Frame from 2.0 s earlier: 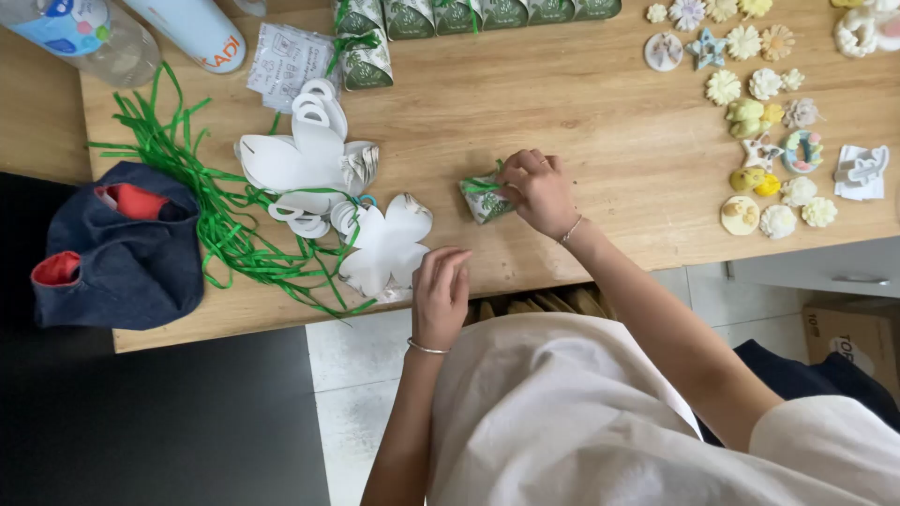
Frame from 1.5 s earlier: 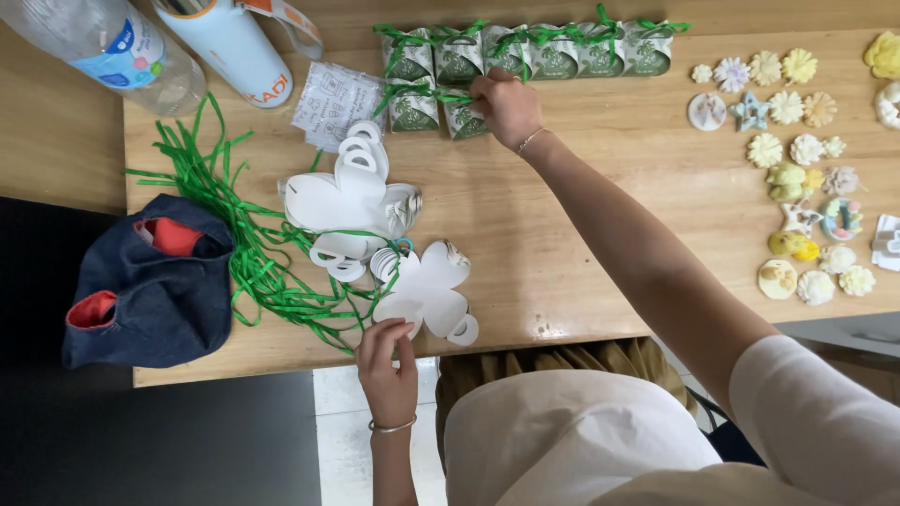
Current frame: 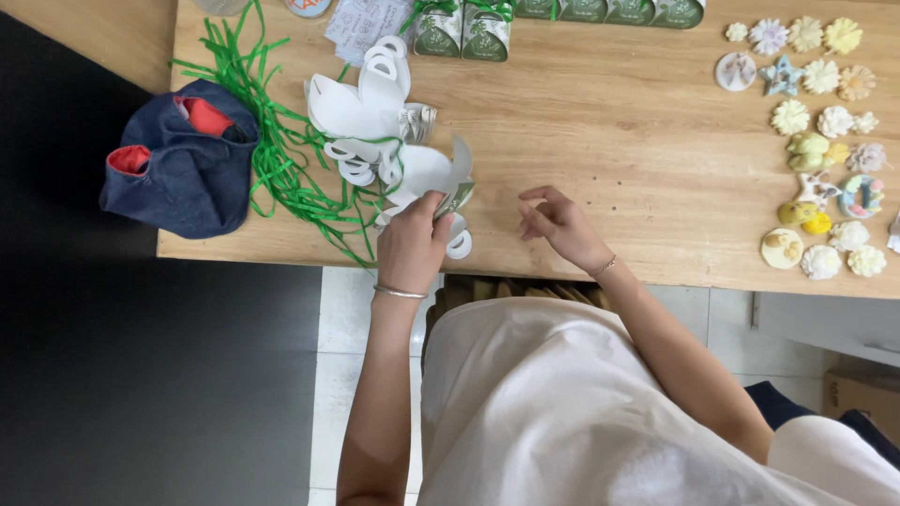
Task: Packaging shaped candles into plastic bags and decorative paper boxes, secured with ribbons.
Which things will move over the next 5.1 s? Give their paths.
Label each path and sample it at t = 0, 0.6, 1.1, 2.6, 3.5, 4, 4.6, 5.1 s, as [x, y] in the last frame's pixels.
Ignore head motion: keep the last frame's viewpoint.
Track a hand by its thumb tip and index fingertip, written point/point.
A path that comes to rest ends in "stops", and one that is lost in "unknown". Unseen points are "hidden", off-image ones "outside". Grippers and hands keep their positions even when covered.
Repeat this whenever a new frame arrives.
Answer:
petal-shaped folding paper box: [439, 190] [573, 205] [562, 215] [538, 207] [541, 196] stops
printed clear plastic bag: hidden hidden hidden [352, 12] [526, 169] [537, 190] [538, 211] [560, 244]
left hand: [451, 216]/[443, 200] [552, 262]/[568, 246] [456, 202]/[462, 193] [350, 35]/[334, 48] [517, 170]/[526, 158] [526, 186]/[550, 177] [547, 223]/[538, 136] [567, 206]/[565, 206]
right hand: [527, 213]/[522, 200] [600, 206]/[601, 207] [579, 212]/[602, 216] [544, 184]/[548, 166] [602, 200]/[579, 169] [569, 177]/[551, 177] [557, 205]/[560, 197] [567, 201]/[578, 208]

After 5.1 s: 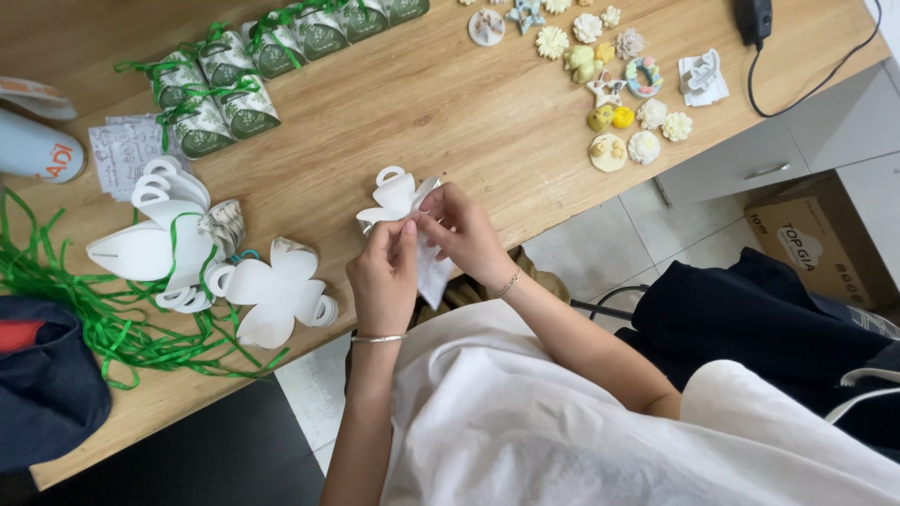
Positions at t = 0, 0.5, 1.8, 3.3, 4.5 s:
printed clear plastic bag: [430, 260] [441, 219] [451, 265] [385, 253] [387, 272]
pale yellow-green figure candle: [582, 63] [582, 63] [582, 63] [594, 46] [425, 103]
left hand: [412, 225]/[413, 224] [440, 220]/[432, 225] [465, 300]/[446, 211] [408, 270]/[367, 226] [413, 291]/[369, 241]
right hand: [415, 215]/[431, 215] [456, 220]/[448, 215] [455, 267]/[425, 244] [567, 74]/[603, 55] [429, 126]/[423, 81]

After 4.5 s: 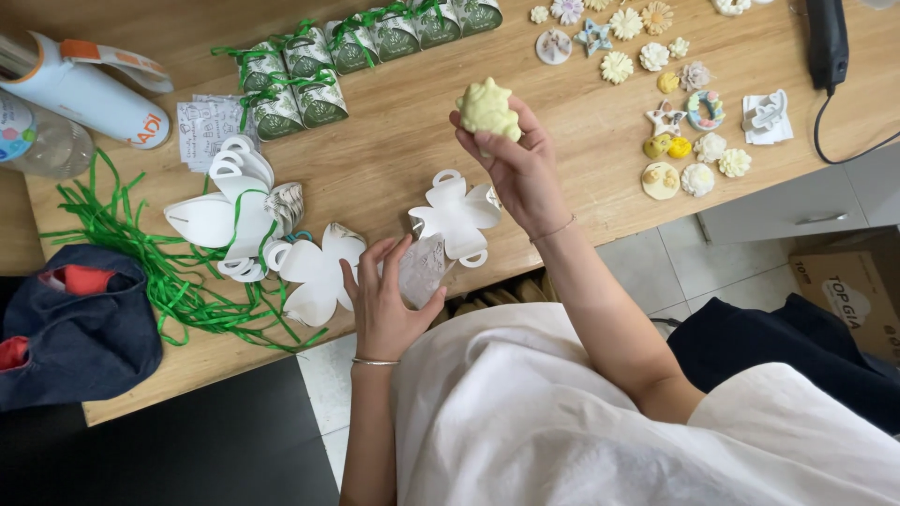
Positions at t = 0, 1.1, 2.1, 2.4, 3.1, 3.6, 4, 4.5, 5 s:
printed clear plastic bag: [420, 270] [420, 272] [416, 264] [402, 236] [413, 216] [403, 210] [394, 213] [395, 219] [404, 219]
pale yellow-green figure candle: [488, 111] [484, 137] [486, 133] [452, 163] [445, 177] [436, 191] [439, 183] [434, 194] [433, 204]
left hand: [442, 292]/[408, 237] [441, 293]/[406, 242] [435, 283]/[402, 233] [426, 259]/[376, 200] [428, 246]/[388, 173] [423, 235]/[374, 164] [381, 206]/[313, 173] [362, 200]/[373, 199] [361, 195]/[374, 185]
right hand: [485, 134]/[485, 92] [501, 128]/[476, 118] [525, 125]/[478, 112] [482, 139]/[442, 144] [455, 165]/[454, 172] [453, 173]/[437, 184] [462, 171]/[443, 166] [462, 184]/[444, 186] [462, 184]/[456, 190]

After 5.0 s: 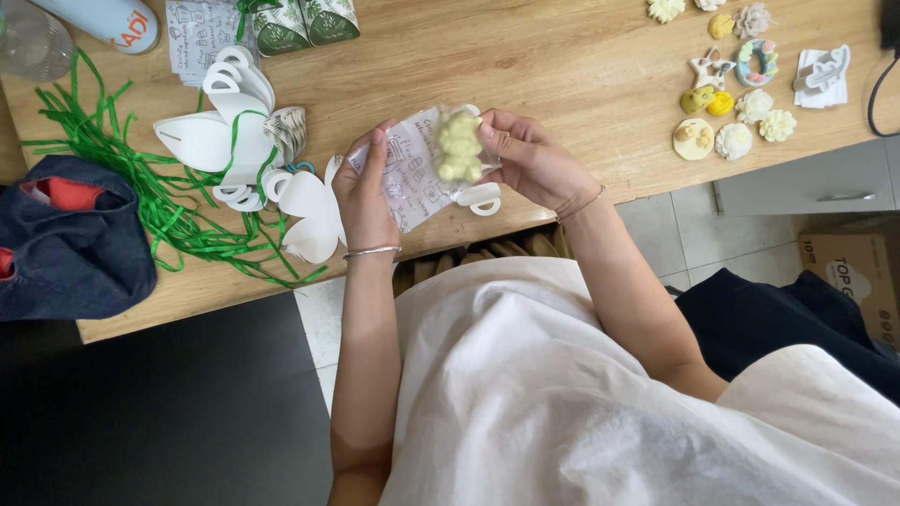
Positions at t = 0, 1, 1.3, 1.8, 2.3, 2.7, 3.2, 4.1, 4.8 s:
printed clear plastic bag: [422, 164] [438, 149] [439, 146] [426, 134] [431, 133] [442, 130] [463, 128] [458, 124] [474, 142]
pale yellow-green figure candle: [458, 146] [472, 135] [461, 139] [451, 121] [444, 122] [451, 120] [474, 121] [447, 142] [479, 153]
left hand: [378, 136]/[392, 126] [379, 146]/[420, 124] [428, 149]/[437, 133] [438, 146]/[441, 126] [449, 152]/[444, 122] [466, 143]/[459, 116] [484, 156]/[459, 116] [403, 128]/[428, 107] [445, 137]/[448, 160]
right hand: [487, 130]/[480, 137] [502, 120]/[488, 119] [522, 96]/[489, 124] [497, 134]/[486, 107] [475, 167]/[471, 132] [471, 162]/[475, 134] [502, 125]/[505, 115] [499, 138]/[516, 93] [529, 117]/[551, 89]

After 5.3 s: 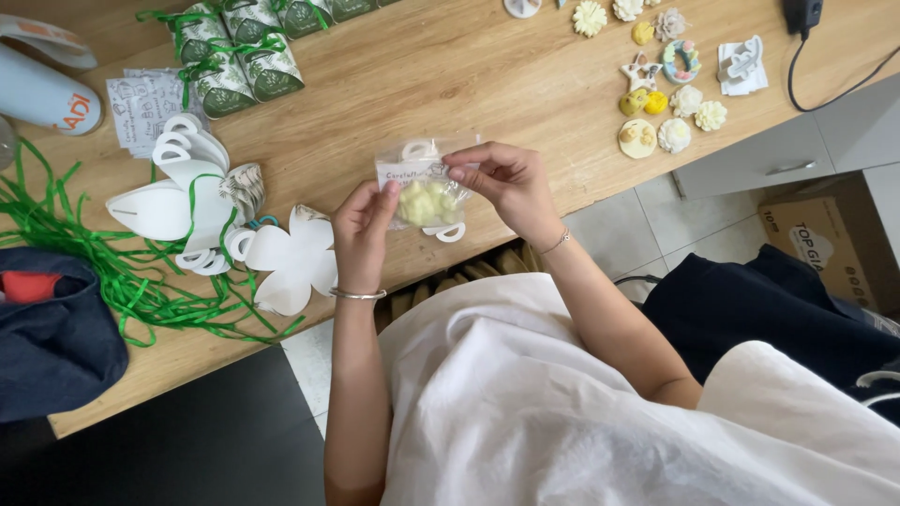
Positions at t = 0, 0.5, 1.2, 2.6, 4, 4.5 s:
printed clear plastic bag: [425, 187] [439, 195] [438, 205] [445, 228] [441, 181] [443, 191]
pale yellow-green figure candle: [426, 202] [441, 201] [446, 218] [446, 229] [441, 181] [443, 191]
left hand: [393, 186]/[403, 189] [420, 201]/[396, 171] [457, 238]/[409, 157] [455, 243]/[431, 218] [425, 212]/[415, 157] [442, 197]/[429, 162]
right hand: [458, 172]/[452, 159] [460, 173]/[456, 167] [458, 165]/[454, 157] [468, 193]/[463, 183] [442, 194]/[459, 172] [454, 198]/[466, 174]

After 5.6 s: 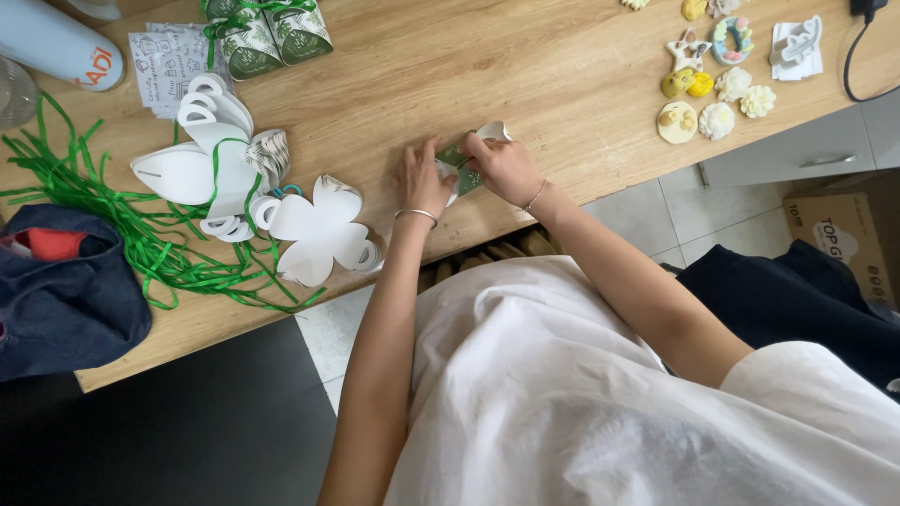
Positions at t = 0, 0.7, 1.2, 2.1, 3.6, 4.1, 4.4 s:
left hand: [453, 182]/[442, 143] [465, 184]/[447, 146] [472, 187]/[461, 151] [471, 174]/[463, 161] [467, 175]/[460, 162] [470, 191]/[452, 160] [455, 173]/[451, 170]
right hand: [472, 166]/[465, 150] [470, 167]/[463, 144] [475, 173]/[473, 138] [484, 172]/[473, 167] [476, 185]/[475, 159] [462, 173]/[464, 166] [467, 179]/[466, 174]

